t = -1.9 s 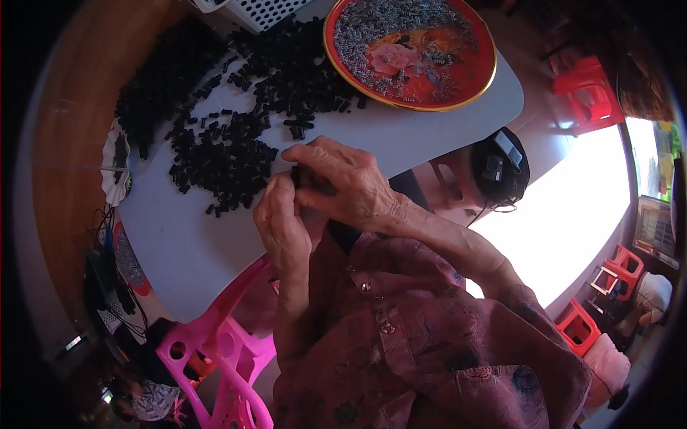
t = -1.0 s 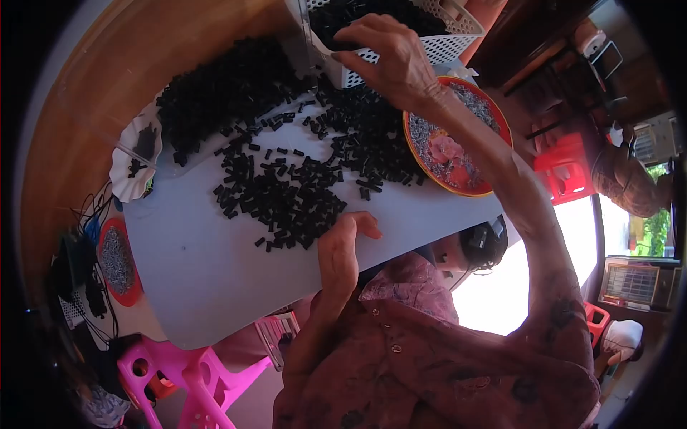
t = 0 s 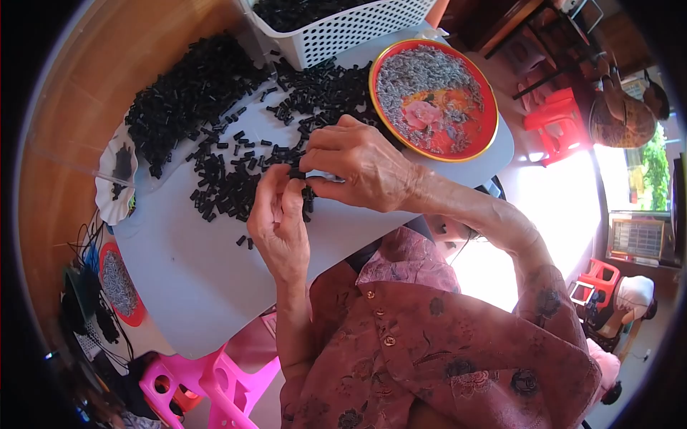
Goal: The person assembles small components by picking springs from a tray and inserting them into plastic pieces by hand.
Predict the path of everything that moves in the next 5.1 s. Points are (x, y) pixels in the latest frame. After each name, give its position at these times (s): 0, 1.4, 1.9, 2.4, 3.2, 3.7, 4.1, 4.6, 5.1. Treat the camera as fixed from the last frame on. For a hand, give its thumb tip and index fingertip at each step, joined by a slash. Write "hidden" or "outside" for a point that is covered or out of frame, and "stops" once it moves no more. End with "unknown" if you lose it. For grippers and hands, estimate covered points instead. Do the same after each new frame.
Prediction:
black plastic sleeve: (297, 174) (346, 191) (352, 189) (334, 186) (317, 197) (319, 197) (320, 199) (341, 200) (343, 202)
left hand: (289, 183)/(283, 169) (346, 197)/(349, 196) (352, 195)/(356, 199) (329, 195)/(340, 185) (320, 202)/(325, 190) (317, 204)/(321, 196) (318, 206)/(330, 205) (339, 207)/(343, 200) (343, 207)/(343, 193)
right hand: (320, 183)/(312, 170) (452, 95)/(448, 91) (438, 112)/(431, 104) (346, 176)/(336, 169) (320, 187)/(312, 182) (273, 134)/(265, 129) (328, 170)/(323, 170) (351, 187)/(344, 183) (353, 195)/(346, 189)

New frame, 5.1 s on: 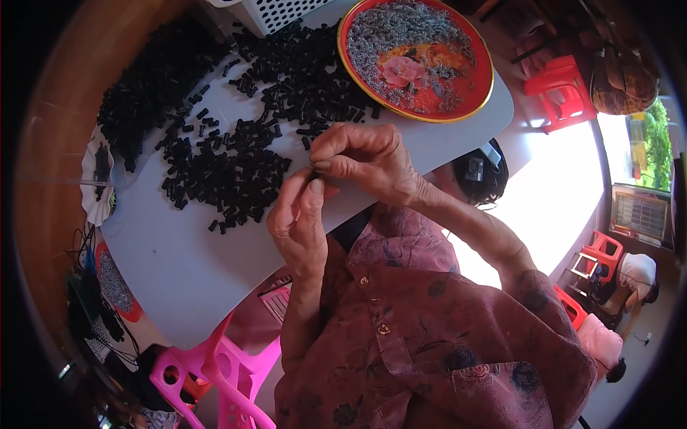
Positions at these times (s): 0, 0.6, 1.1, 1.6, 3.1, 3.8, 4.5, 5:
black plastic sleeve: hidden hidden hidden hidden (301, 164) (315, 173) (321, 169) (328, 171)
left hand: (315, 181)/(316, 166) (304, 177)/(309, 166) (294, 179)/(308, 170) (268, 187)/(312, 172) (287, 170)/(312, 159) (293, 176)/(318, 154) (321, 178)/(329, 179) (324, 179)/(331, 183)
right hand: (324, 167)/(316, 161) (321, 187)/(297, 151) (315, 195)/(300, 159) (297, 112)/(298, 78) (313, 178)/(302, 159) (334, 185)/(324, 166) (386, 113)/(379, 105) (415, 68)/(414, 68)

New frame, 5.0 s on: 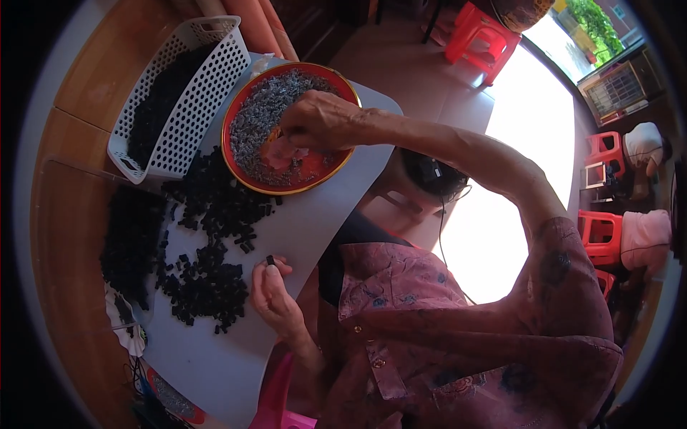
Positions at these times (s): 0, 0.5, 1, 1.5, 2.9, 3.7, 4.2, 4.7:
black plastic sleeve: (270, 260) (273, 259) (273, 259) (274, 258) (259, 276) (265, 274) (253, 279) (256, 276)
small metal spring: hidden hidden (262, 235) (266, 256) hidden hidden hidden hidden
left hand: (268, 268)/(279, 266) (272, 266)/(281, 265) (274, 267)/(279, 257) (276, 265)/(280, 257) (263, 282)/(267, 275) (266, 281)/(269, 272) (256, 285)/(260, 274) (257, 282)/(260, 273)
right hand: (295, 138)/(296, 137) (296, 153)/(287, 157) (272, 223)/(257, 229) (272, 252)/(265, 253) (258, 271)/(256, 270) (255, 242)/(251, 238) (278, 246)/(273, 241) (275, 250)/(266, 243)

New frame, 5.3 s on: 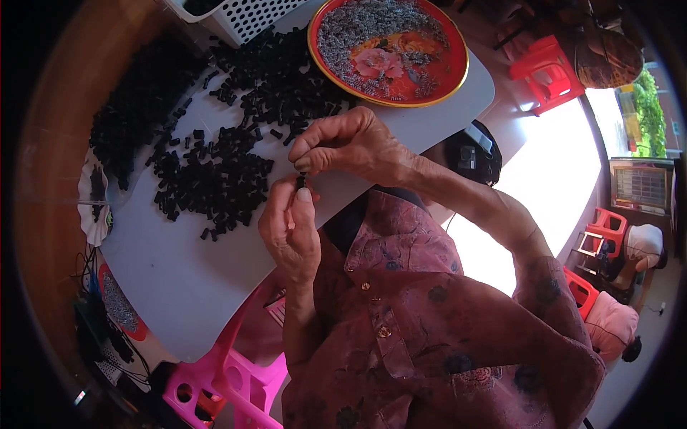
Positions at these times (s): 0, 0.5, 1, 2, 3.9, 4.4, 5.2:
left hand: (302, 191)/(303, 177) (302, 191)/(305, 181) (303, 189)/(306, 182) (293, 180)/(300, 176) (303, 187)/(318, 191) (311, 188)/(321, 188) (306, 188)/(317, 192)
right hand: (304, 166)/(294, 159) (308, 166)/(300, 160) (312, 172)/(302, 167) (311, 188)/(286, 160) (229, 122)/(222, 121) (204, 167)/(192, 166) (239, 111)/(230, 113)

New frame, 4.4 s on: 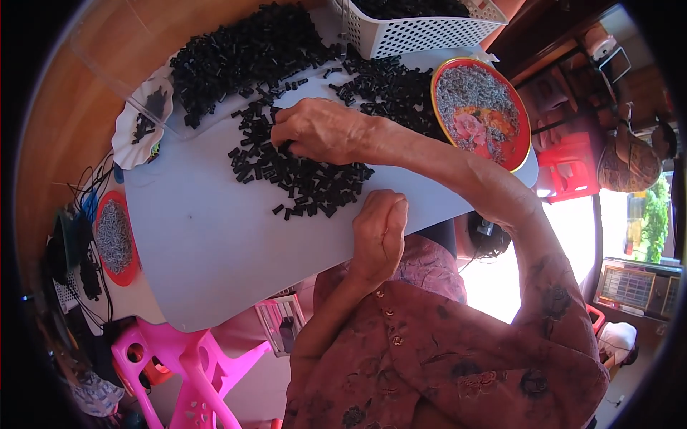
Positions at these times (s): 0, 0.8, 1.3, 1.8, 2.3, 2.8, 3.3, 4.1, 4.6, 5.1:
black plastic sleeve: hidden hidden (357, 149) (381, 176) (390, 185) (392, 186) (395, 182) (380, 194) (382, 200) (381, 199)
left hand: (398, 205)/(402, 208) (394, 204)/(397, 209) (358, 181)/(376, 179) (378, 180)/(380, 177) (389, 190)/(389, 182) (393, 191)/(389, 183) (398, 189)/(399, 183) (376, 201)/(383, 193) (379, 208)/(382, 201) (380, 206)/(382, 198)
right hand: (296, 147)/(284, 140) (353, 115)/(342, 112) (368, 153)/(351, 143) (401, 177)/(392, 167) (481, 119)/(476, 113) (477, 143)/(472, 137) (454, 152)/(447, 143) (372, 159)/(371, 156) (301, 143)/(295, 143) (316, 139)/(311, 134)

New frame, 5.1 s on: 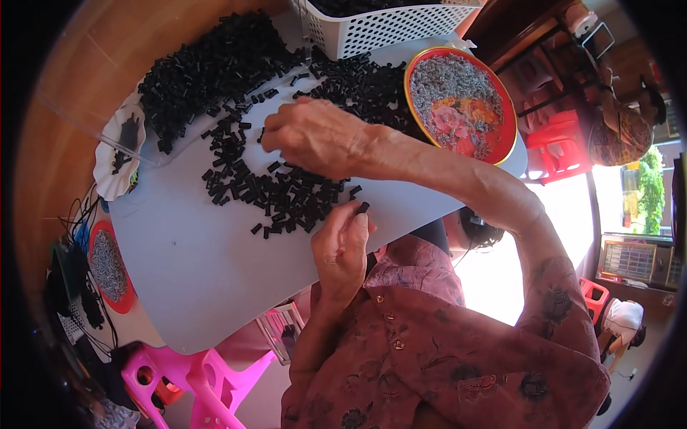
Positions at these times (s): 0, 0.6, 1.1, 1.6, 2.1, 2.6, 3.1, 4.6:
black plastic sleeve: (363, 208) (363, 208) (366, 210) (359, 208) (372, 202) (377, 201) (380, 202) (382, 203)
left hand: (363, 215)/(365, 207) (363, 217)/(363, 208) (364, 218)/(365, 209) (360, 216)/(361, 206) (370, 211)/(372, 201) (375, 209)/(373, 201) (379, 209)/(377, 199) (381, 210)/(379, 199)
right hand: (291, 150)/(285, 146) (303, 144)/(294, 139) (315, 157)/(311, 159) (317, 151)/(309, 148) (395, 192)/(385, 183) (391, 194)/(381, 186) (397, 197)/(389, 193) (394, 195)/(390, 192)

